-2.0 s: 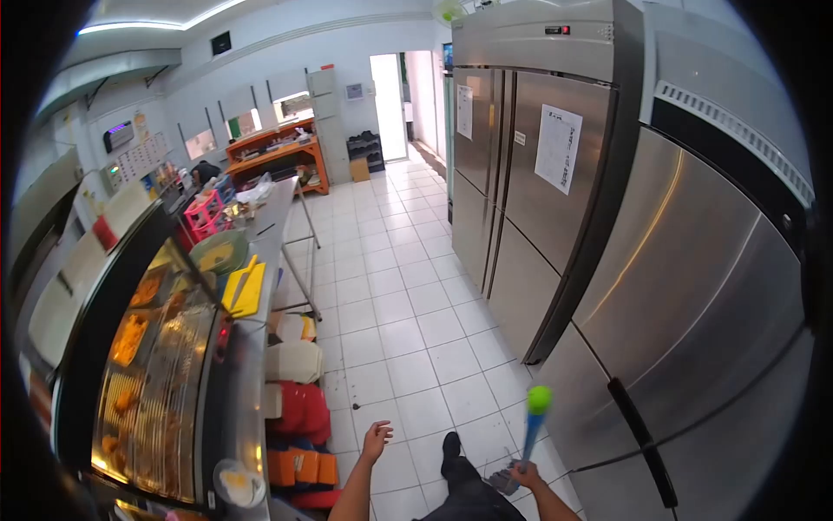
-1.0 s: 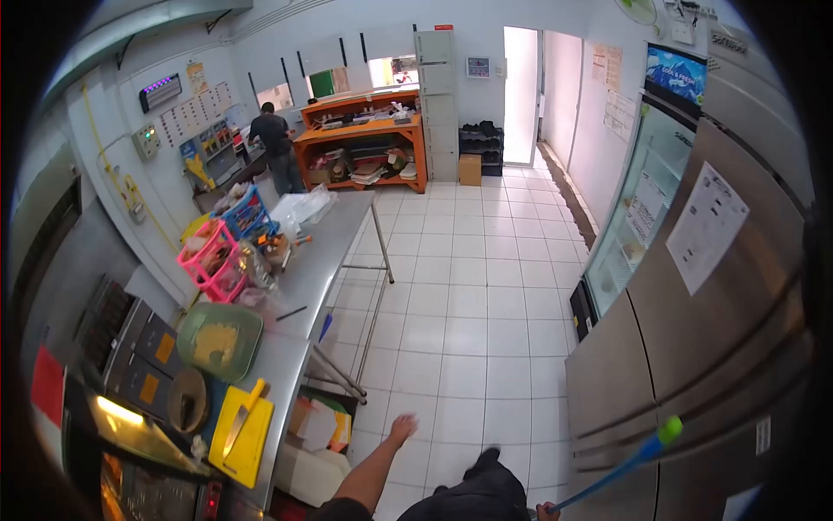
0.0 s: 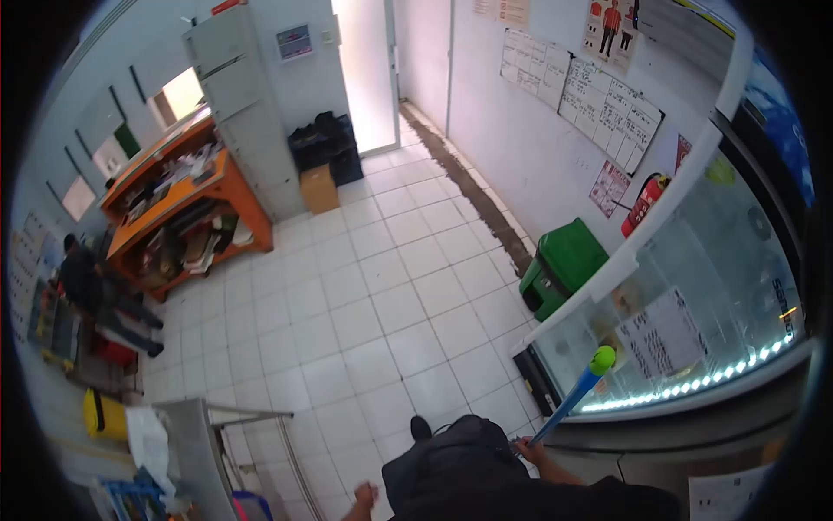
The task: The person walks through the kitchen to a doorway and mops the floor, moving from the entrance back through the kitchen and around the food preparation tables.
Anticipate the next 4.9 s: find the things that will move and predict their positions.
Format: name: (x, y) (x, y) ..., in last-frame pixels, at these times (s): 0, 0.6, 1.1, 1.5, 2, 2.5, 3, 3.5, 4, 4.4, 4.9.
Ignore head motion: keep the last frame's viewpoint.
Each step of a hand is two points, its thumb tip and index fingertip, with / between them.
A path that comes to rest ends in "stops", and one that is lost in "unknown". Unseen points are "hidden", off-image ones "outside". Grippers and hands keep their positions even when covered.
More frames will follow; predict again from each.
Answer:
blue-handled string mop: (551, 426) (528, 285) (536, 197) (521, 147) (500, 114) (460, 86) (434, 74) (420, 55) (403, 39) (400, 42) (406, 49)
white-framed frosted glass door: (367, 72) (367, 72) (367, 72) (367, 72) (367, 72) (340, 34) (337, 45) (320, 53) (306, 65) (329, 79) (329, 79)
left hand: (367, 479)/(371, 479) (360, 279)/(363, 281) (397, 225)/(398, 229) (429, 101)/(430, 101) (414, 103)/(413, 106) (393, 71)/(397, 66) (386, 68)/(387, 66) (369, 70)/(369, 69) (356, 76)/(355, 74) (394, 59)/(389, 60) (412, 63)/(411, 66)
right hand: (516, 442)/(520, 445) (501, 301)/(506, 307) (504, 205)/(508, 210) (495, 149)/(499, 152) (485, 115)/(489, 117) (448, 89)/(451, 90) (425, 74)/(428, 75) (412, 58)/(416, 60) (406, 32)/(409, 35) (405, 36)/(408, 38) (414, 27)/(410, 32)

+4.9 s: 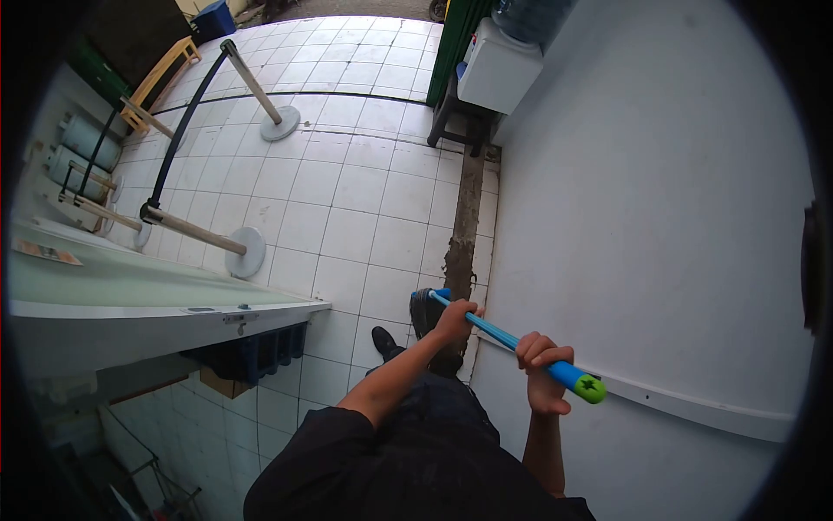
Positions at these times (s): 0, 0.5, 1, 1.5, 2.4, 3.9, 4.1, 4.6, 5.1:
blue-handled string mop: (479, 323) (476, 357) (415, 248) (389, 134) (421, 257) (397, 259) (358, 178) (333, 157) (426, 287)
left hand: (482, 307)/(471, 314) (502, 400)/(492, 398) (426, 296)/(425, 294) (390, 152)/(392, 152) (455, 311)/(450, 310) (428, 315)/(429, 311) (380, 223)/(380, 220) (345, 187)/(344, 188) (480, 344)/(480, 341)
right hand: (571, 412)/(539, 362) (513, 429)/(504, 431) (440, 325)/(434, 340) (386, 163)/(386, 166) (483, 338)/(472, 341) (463, 363)/(455, 368) (394, 225)/(390, 234) (351, 195)/(345, 205) (526, 336)/(517, 348)

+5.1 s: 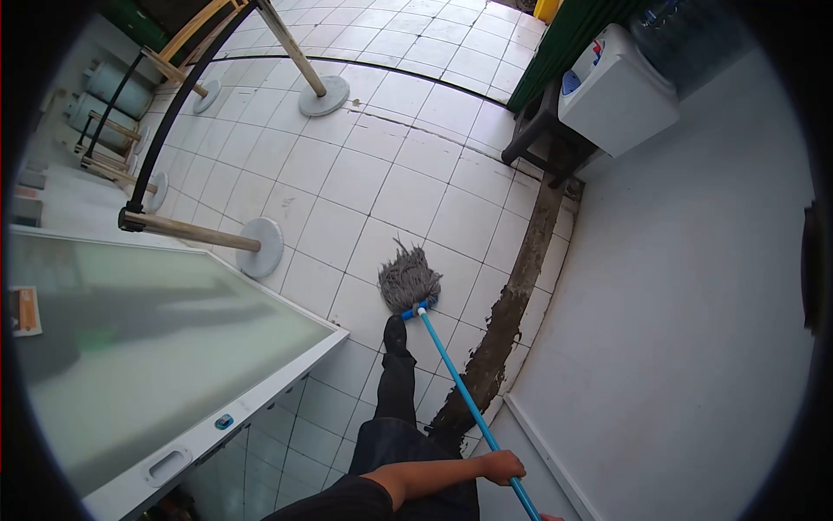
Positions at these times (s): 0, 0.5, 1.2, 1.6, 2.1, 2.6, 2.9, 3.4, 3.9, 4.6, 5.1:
blue-handled string mop: (469, 399) (383, 283) (534, 376) (488, 354) (321, 305) (519, 483) (538, 510) (399, 518) outside outside outside
left hand: (510, 475)/(510, 471) (422, 330)/(413, 326) (542, 396)/(530, 392) (530, 393)/(520, 389) (358, 315)/(348, 319) (529, 455)/(517, 457) (552, 486)/(540, 487) (408, 491)/(400, 495) outside outside outside
right hand: (563, 520)/outside (492, 411)/(475, 420) (559, 455)/(556, 466) (573, 479)/(585, 479) (374, 390)/(383, 396) outside outside outside outside outside outside

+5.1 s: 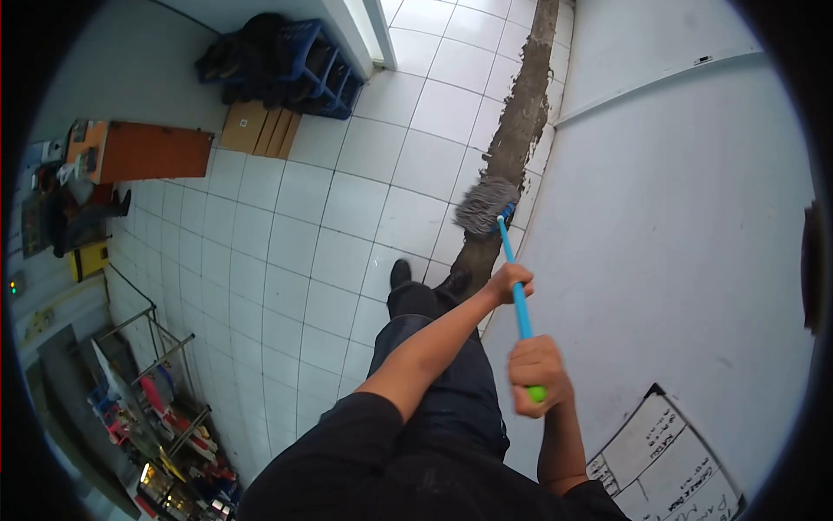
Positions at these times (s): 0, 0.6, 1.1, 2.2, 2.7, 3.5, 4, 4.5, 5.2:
blue-handled string mop: (514, 277) (311, 318) (329, 396) (291, 426) (285, 379) (352, 335) (344, 334) (319, 371) (342, 386)
left hand: (530, 285)/(517, 284) (351, 317)/(342, 317) (376, 399)/(368, 393) (327, 409)/(321, 406) (294, 395)/(290, 397) (324, 353)/(342, 360) (306, 331)/(322, 338) (298, 345)/(313, 353) (313, 384)/(328, 389)
right hand: (520, 395)/(532, 384) (338, 427)/(351, 419) (294, 482)/(307, 482) (276, 498)/(285, 496) (352, 354)/(360, 351) unknown

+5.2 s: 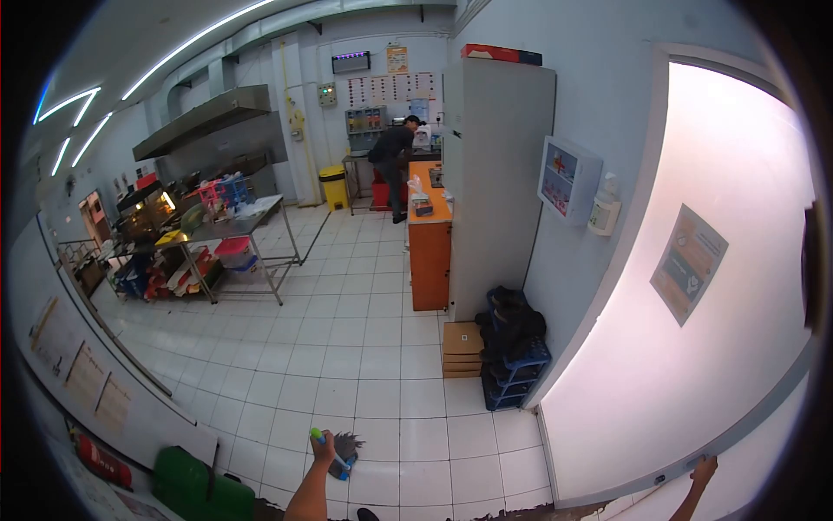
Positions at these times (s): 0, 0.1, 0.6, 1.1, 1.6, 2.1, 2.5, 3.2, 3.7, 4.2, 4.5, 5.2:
blue-handled string mop: (332, 453) (333, 453) (331, 455) (327, 457) (323, 463) (293, 460) (260, 432) (287, 410) (319, 407) (322, 386) (318, 379) (282, 446)
white-framed frosted glass door: (694, 300) (697, 306) (707, 328) (715, 323) (701, 324) (448, 428) stops
left hand: (330, 434)/(327, 444) (329, 432)/(327, 443) (329, 433)/(325, 443) (327, 443)/(325, 452) (323, 449)/(321, 459) (295, 460)/(293, 467) (294, 452)/(290, 450) (316, 449)/(313, 447) (323, 448)/(321, 446) (315, 412)/(316, 410) (320, 398)/(317, 393) (273, 477)/(275, 475)
right hand: (704, 458)/(711, 455) (705, 462)/(708, 462) (714, 479)/(719, 473) (720, 494)/(728, 490) (720, 504)/(729, 499) (519, 502)/(525, 493) (265, 439)/(272, 444) (228, 380)/(244, 397) (281, 385)/(270, 397) (279, 411)/(274, 414) (281, 395)/(272, 397) (229, 418)/(223, 425)

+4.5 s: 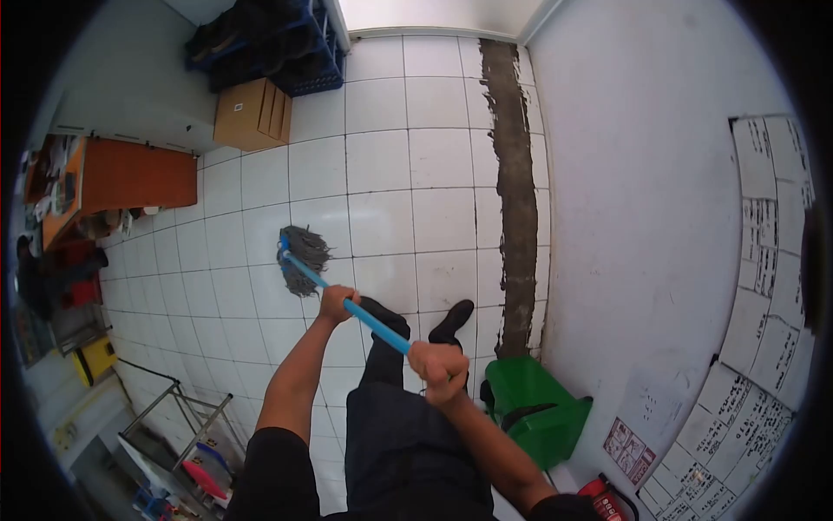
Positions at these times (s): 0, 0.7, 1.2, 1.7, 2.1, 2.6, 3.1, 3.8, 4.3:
blue-handled string mop: (335, 296) (521, 325) (312, 360) (382, 442) (472, 450) (358, 485) (334, 476) (412, 503) (273, 454)
left hand: (361, 294)/(352, 301) (550, 329)/(543, 328) (355, 359)/(351, 357) (404, 411)/(396, 413) (496, 430)/(487, 428) (399, 464)/(396, 463) (351, 451)/(346, 452) (444, 492)/(441, 489) (302, 447)/(298, 444)
right hand: (437, 360)/(440, 379) (609, 443)/(600, 443) (392, 455)/(401, 456) outside (431, 518)/outside outside outside outside outside

